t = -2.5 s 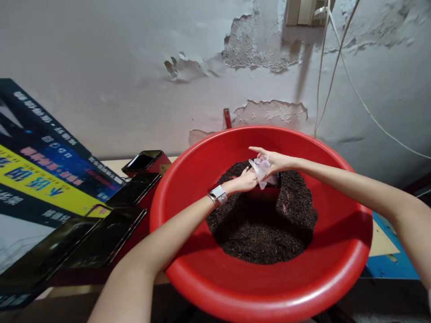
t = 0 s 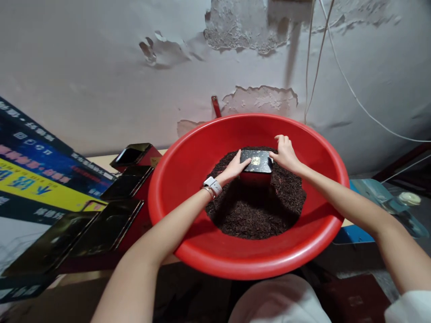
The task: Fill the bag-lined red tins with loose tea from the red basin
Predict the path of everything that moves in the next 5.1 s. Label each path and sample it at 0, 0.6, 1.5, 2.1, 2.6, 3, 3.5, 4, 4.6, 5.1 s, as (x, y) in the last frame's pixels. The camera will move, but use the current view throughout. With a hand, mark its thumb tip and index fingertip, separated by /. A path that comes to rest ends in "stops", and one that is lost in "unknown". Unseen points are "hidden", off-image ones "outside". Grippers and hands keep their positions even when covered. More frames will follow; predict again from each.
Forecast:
red tea tin: (255, 177) (255, 177) (257, 173) (263, 178) (263, 178) (262, 177) (311, 143) (419, 167) (360, 192) (364, 193)
black tin lid with gold emblem: (256, 161) (257, 163) (254, 162) (261, 164) (263, 164) (260, 161) (325, 117) outside (363, 181) (366, 184)
left hand: (251, 159)/(242, 149) (256, 151)/(254, 155) (299, 186)/(299, 179) (253, 131)/(253, 123) (253, 153)/(250, 148) (274, 186)/(278, 179) (308, 248)/(323, 221) (395, 295)/(407, 268) (363, 210)/(331, 177) (363, 213)/(336, 179)
right hand: (269, 153)/(272, 141) (260, 147)/(262, 154) (259, 176)/(257, 156) (260, 134)/(263, 128) (261, 158)/(263, 154) (265, 176)/(264, 153) (324, 132)/(332, 110) (428, 164)/outside (390, 187)/(382, 186) unknown

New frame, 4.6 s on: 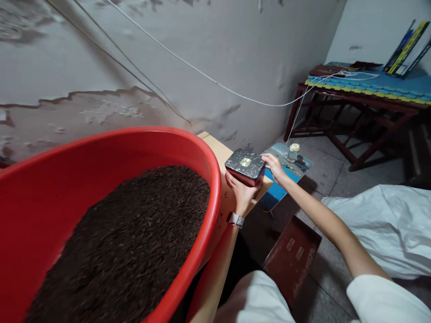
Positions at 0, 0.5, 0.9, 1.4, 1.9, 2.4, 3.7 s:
red tea tin: (245, 174) (250, 172) (289, 154) (273, 175) (272, 172) (272, 172) hidden
black tin lid with gold emblem: (245, 162) (250, 162) (296, 143) (274, 170) (273, 168) (273, 168) hidden
pile of loose dark tea: (127, 249) (127, 249) (127, 249) (127, 249) (127, 249) (127, 249) (156, 240)
left hand: (261, 183)/(226, 170) (263, 185)/(230, 170) (263, 206)/(256, 188) (264, 208)/(258, 191) (265, 207)/(260, 191) (259, 241)/(260, 225) (137, 233)/(133, 220)

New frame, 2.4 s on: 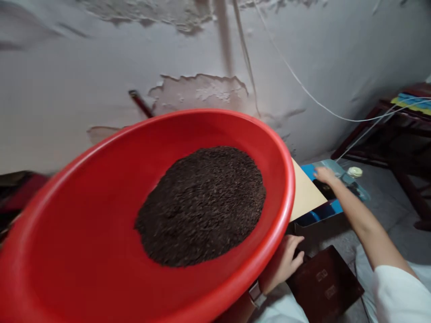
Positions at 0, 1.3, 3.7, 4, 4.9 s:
pile of loose dark tea: (202, 205) (211, 205) (192, 213) (192, 213) (217, 204)
left hand: (304, 254)/(307, 238) (204, 193)/(202, 181) (199, 190)/(195, 187) unknown
right hand: (313, 171)/(312, 169) (219, 179)/(216, 175) unknown

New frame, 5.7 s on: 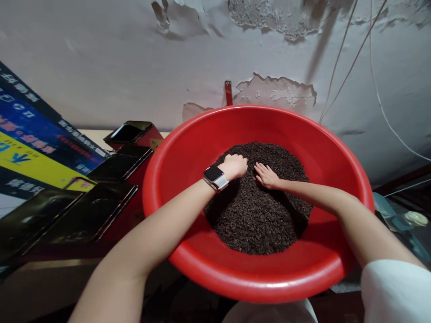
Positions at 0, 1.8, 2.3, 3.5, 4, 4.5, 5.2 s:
pile of loose dark tea: (258, 198) hidden (258, 204) (257, 201) (259, 201) (263, 201) (269, 202)
left hand: (247, 165)/(244, 164) (242, 152)/(241, 152) (243, 151)/(242, 150) (259, 189)/(259, 182) (256, 195)/(258, 192) (248, 183)/(248, 185) (142, 168)/(138, 165)

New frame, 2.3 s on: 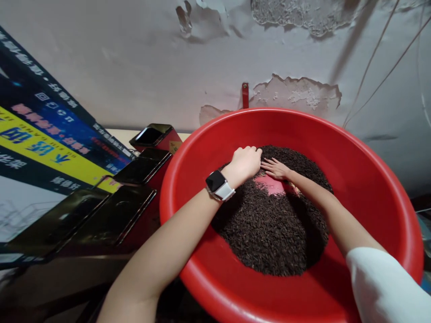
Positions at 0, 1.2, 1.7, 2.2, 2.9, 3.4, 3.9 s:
red tea tin: (145, 170) (145, 170) (145, 170) (145, 170) (151, 168) (140, 172) (245, 92)
pile of loose dark tea: (271, 213) (275, 214) (280, 214) (287, 217) (289, 223) stops
left hand: (260, 158)/(259, 157) (273, 197)/(273, 189) (270, 203)/(272, 199) (263, 191)/(262, 192) (162, 171)/(159, 167) (148, 157)/(145, 153) (227, 112)/(222, 100)
right hand: (266, 173)/(260, 167) (278, 199)/(276, 188) unknown

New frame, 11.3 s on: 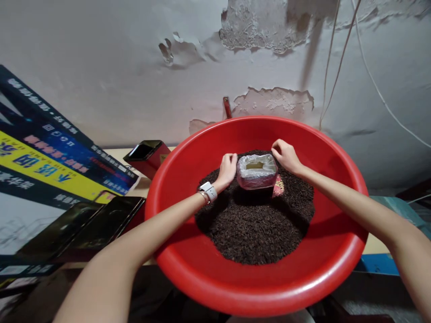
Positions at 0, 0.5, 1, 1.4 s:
left hand: (242, 158)/(241, 159) (257, 185)/(251, 156) (255, 184)/(247, 153) (235, 156)/(233, 158)

